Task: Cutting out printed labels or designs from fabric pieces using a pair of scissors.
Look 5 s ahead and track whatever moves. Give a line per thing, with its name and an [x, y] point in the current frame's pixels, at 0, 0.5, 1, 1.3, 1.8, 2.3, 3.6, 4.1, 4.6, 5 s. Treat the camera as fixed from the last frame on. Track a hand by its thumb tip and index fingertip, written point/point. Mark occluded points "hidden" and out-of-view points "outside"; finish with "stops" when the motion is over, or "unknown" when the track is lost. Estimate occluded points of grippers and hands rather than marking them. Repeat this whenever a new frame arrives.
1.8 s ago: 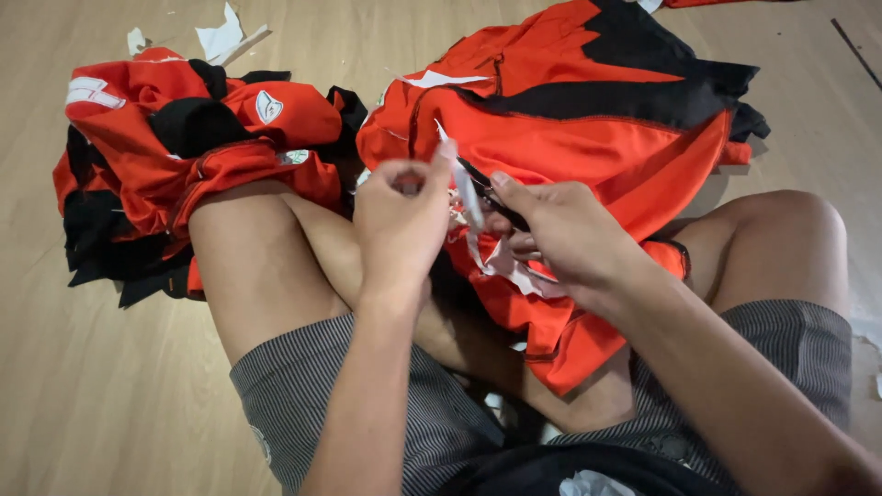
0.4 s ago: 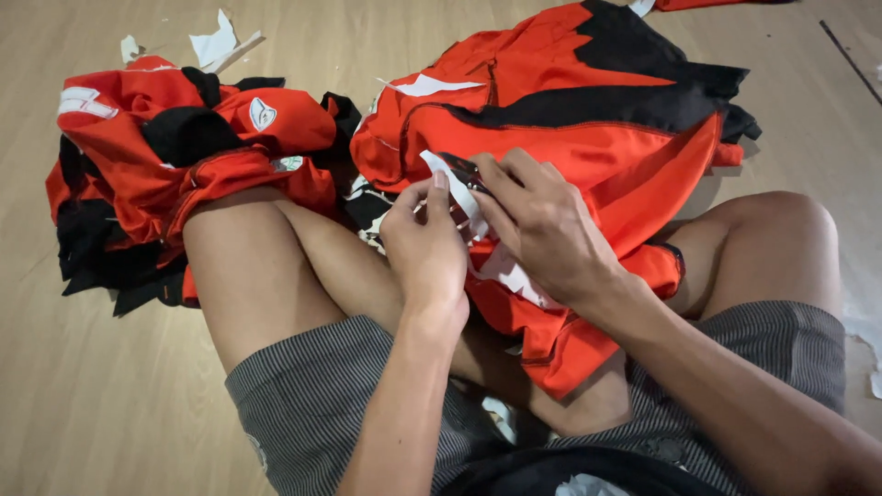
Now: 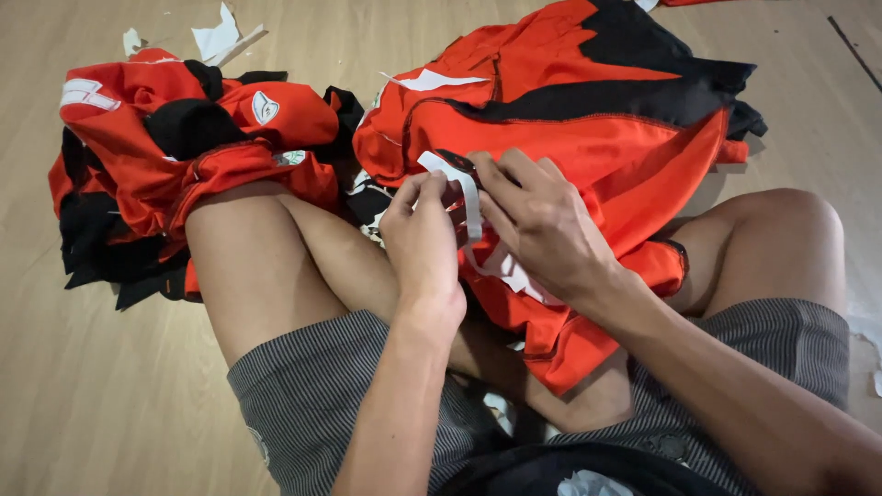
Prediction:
black thread snip scissors: [463, 165] [458, 169] [458, 174] [525, 167] [635, 156] [687, 132] [712, 97] [701, 111] [561, 216] [555, 223]
red and black shirt with white embroidery backing: [562, 165] [561, 164] [564, 164] [546, 175] [561, 172] [562, 175] [564, 173] [569, 173] [563, 170] [559, 168]
left hand: [433, 179]/[455, 179] [436, 182]/[457, 181] [441, 178]/[466, 196] [445, 197]/[471, 205] [497, 176]/[472, 182] [498, 175]/[469, 166] [513, 161]/[479, 147] [536, 156]/[528, 174] [491, 138]/[494, 150] [493, 151]/[487, 154]
right hand: [482, 202]/[465, 158] [482, 202]/[463, 160] [475, 201]/[463, 164] [569, 127]/[551, 139] [555, 189]/[598, 182] [616, 161]/[651, 180] [666, 144]/[664, 148] [657, 154]/[669, 158] [576, 201]/[546, 227] [554, 247]/[562, 218]

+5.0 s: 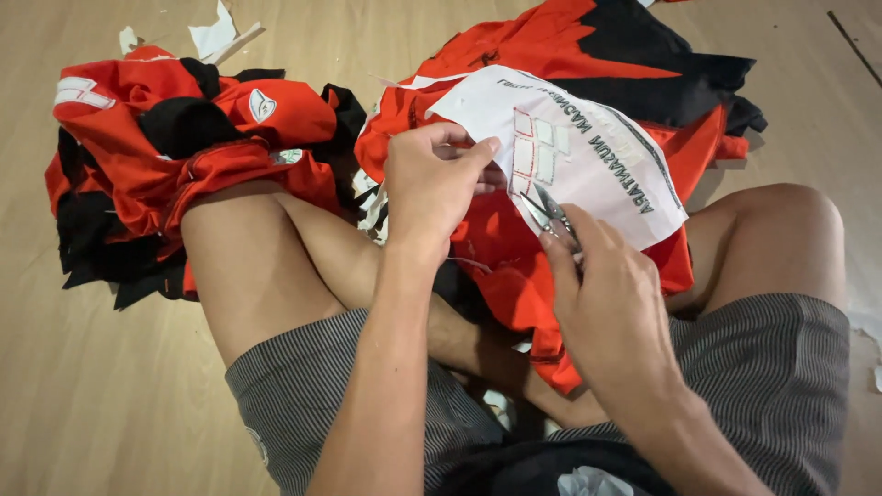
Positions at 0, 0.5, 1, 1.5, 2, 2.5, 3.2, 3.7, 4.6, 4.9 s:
black thread snip scissors: [554, 220] [530, 224] [511, 229] [516, 230] [496, 235] [504, 233] [505, 217] [513, 209] [521, 205] [524, 212]
left hand: [492, 149]/[486, 151] [503, 157]/[487, 151] [499, 164]/[485, 162] [488, 178]/[488, 175] [480, 160]/[484, 163] [479, 161]/[487, 172] [485, 162]/[493, 179] [494, 167]/[499, 185] [499, 175]/[503, 192] [504, 180]/[505, 195]
right hand: [553, 245]/[561, 215] [525, 250]/[543, 202] [504, 252]/[501, 238] [524, 227]/[492, 247] [512, 236]/[482, 257] [515, 219]/[486, 242] [516, 210]/[483, 220] [525, 198]/[498, 213] [534, 193]/[509, 218] [532, 196]/[512, 220]

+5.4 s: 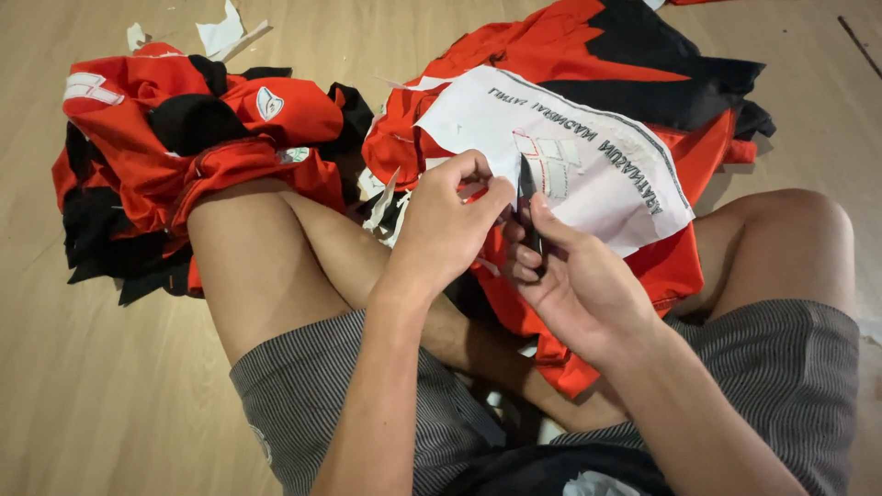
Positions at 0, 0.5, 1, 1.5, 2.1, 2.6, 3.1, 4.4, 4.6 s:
black thread snip scissors: [528, 205] [528, 216] [525, 211] [527, 212] [522, 200] [518, 196] [519, 197] [524, 186] [521, 187]
left hand: [505, 185]/[497, 204] [474, 157]/[480, 167] [467, 157]/[478, 168] [475, 158]/[481, 173] [484, 170]/[490, 180] [485, 174]/[487, 182] [491, 185]/[498, 207] [488, 201]/[489, 229] [491, 202]/[486, 231]
right hand: [542, 186]/[522, 211] [538, 197]/[516, 218] [536, 192]/[509, 211] [535, 191]/[516, 210] [534, 191]/[512, 197] [530, 189]/[510, 196] [523, 180]/[501, 201] [539, 159]/[517, 182] [531, 162]/[511, 183]

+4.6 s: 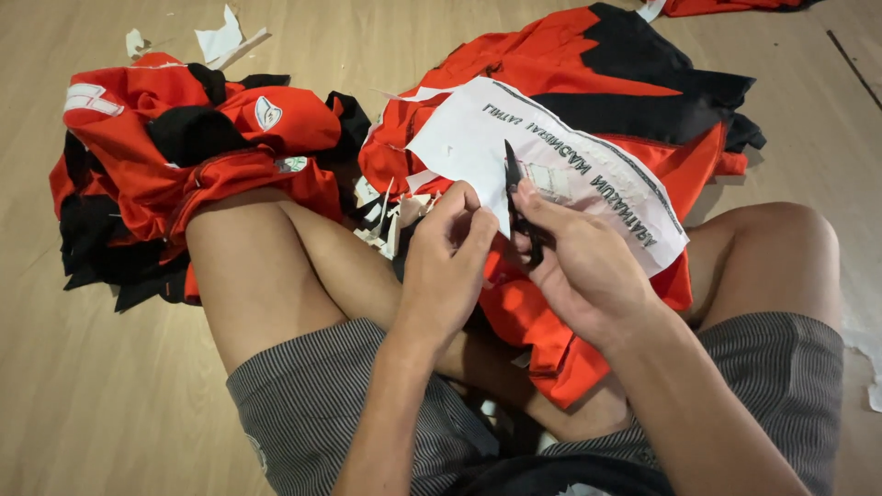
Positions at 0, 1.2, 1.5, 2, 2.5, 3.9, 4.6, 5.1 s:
black thread snip scissors: [518, 198] [568, 174] [557, 163] [529, 195] [527, 224] [577, 204] [646, 187] [681, 57]
red and black shirt with white embroidery backing: [558, 176] [548, 174] [540, 161] [557, 165] [555, 175] [556, 172] [554, 172] [554, 152]
left hand: [487, 214]/[483, 242] [468, 155]/[463, 159] [470, 170]/[473, 172] [494, 180]/[486, 177] [451, 145]/[432, 182] [498, 155]/[491, 156] [478, 182]/[474, 172] [567, 171]/[561, 182]
right hand: [527, 174]/[508, 194] [523, 186]/[587, 147] [500, 198]/[559, 139] [506, 198]/[528, 209] [503, 222]/[520, 240] [520, 210]/[551, 216] [592, 219]/[631, 197] [613, 90]/[652, 80]

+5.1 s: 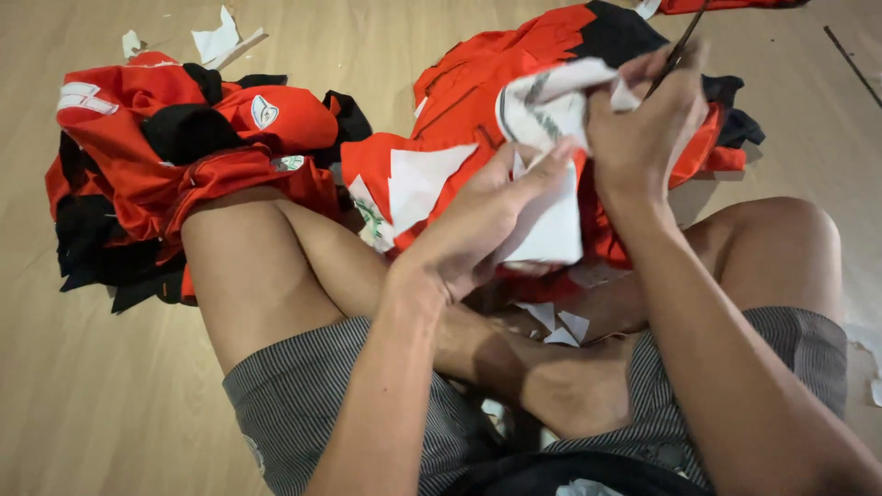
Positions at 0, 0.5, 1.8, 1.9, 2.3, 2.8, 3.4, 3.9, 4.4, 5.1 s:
black thread snip scissors: [678, 50] hidden [676, 156] [679, 152] [640, 180] [639, 190] [640, 153] [694, 175] [701, 179] [570, 216]
left hand: [563, 163]/[557, 175] [574, 167]/[548, 84] [533, 175]/[500, 155] [537, 157]/[501, 145] [521, 127]/[516, 123] [515, 122]/[508, 126] [574, 150]/[545, 113] [566, 171]/[540, 127] [569, 155]/[539, 144] [551, 179]/[526, 186]

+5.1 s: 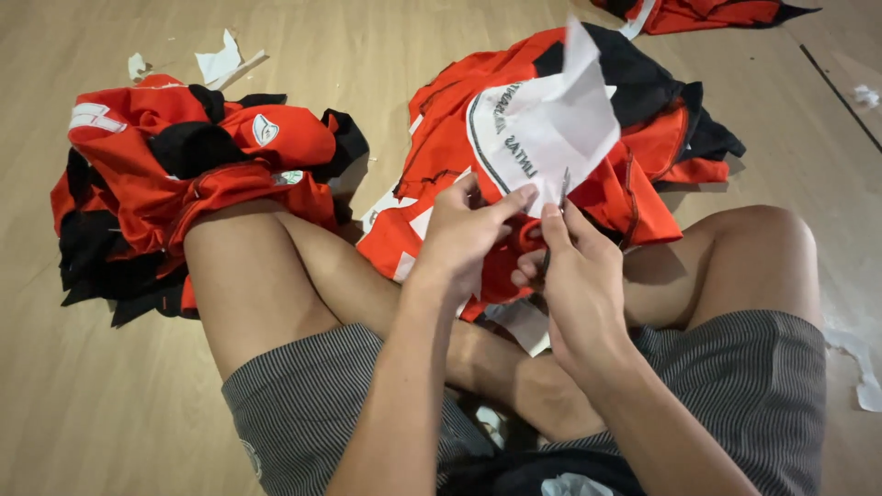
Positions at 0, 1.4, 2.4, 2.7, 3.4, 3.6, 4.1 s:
black thread snip scissors: [557, 220] [675, 167] [691, 170] [682, 174] [613, 184] [654, 174] [650, 185]
red and black shirt with white embroidery backing: [549, 158] [540, 150] [532, 153] [532, 150] [550, 156] [550, 161] [564, 161]
left hand: [538, 186]/[515, 193] [583, 186]/[540, 185] [568, 175]/[544, 185] [564, 169]/[529, 180] [530, 147]/[444, 110] [543, 120]/[519, 118] [535, 115]/[524, 126]
right hand: [552, 204]/[556, 201] [617, 156]/[618, 173] [636, 153]/[640, 166] [601, 167]/[636, 173] [588, 190]/[587, 184] [574, 188]/[597, 164] [569, 202]/[566, 183]

